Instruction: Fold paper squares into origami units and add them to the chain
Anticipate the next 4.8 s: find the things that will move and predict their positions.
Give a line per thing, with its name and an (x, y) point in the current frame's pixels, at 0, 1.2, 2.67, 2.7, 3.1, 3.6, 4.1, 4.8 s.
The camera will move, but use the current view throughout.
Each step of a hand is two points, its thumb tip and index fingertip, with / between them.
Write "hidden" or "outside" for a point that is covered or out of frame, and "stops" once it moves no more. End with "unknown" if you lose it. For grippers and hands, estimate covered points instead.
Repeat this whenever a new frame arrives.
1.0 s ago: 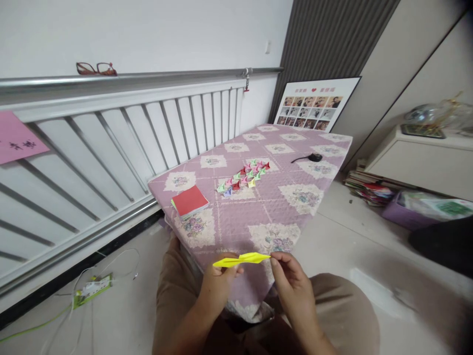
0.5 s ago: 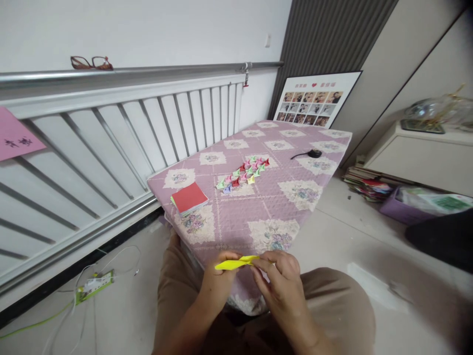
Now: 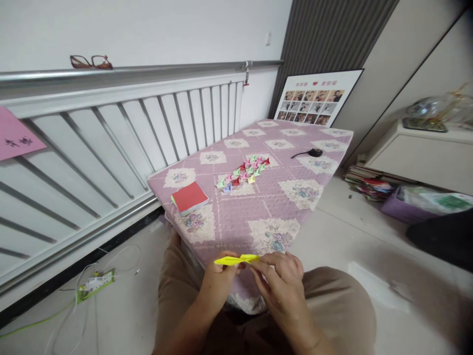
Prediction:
yellow origami paper: (236, 260) (245, 289) (244, 275) (244, 274) (245, 266) (245, 260) (251, 273) (245, 270)
left hand: (239, 262)/(239, 258) (237, 287)/(249, 259) (235, 277)/(230, 276) (234, 277)/(229, 276) (234, 268)/(232, 270) (245, 266)/(249, 262) (253, 276)/(257, 271) (243, 267)/(249, 264)
right hand: (256, 265)/(251, 263) (251, 292)/(242, 300) (252, 273)/(242, 277) (252, 270)/(242, 276) (249, 262)/(261, 273) (252, 264)/(255, 273) (252, 263)/(252, 266) (251, 262)/(250, 273)

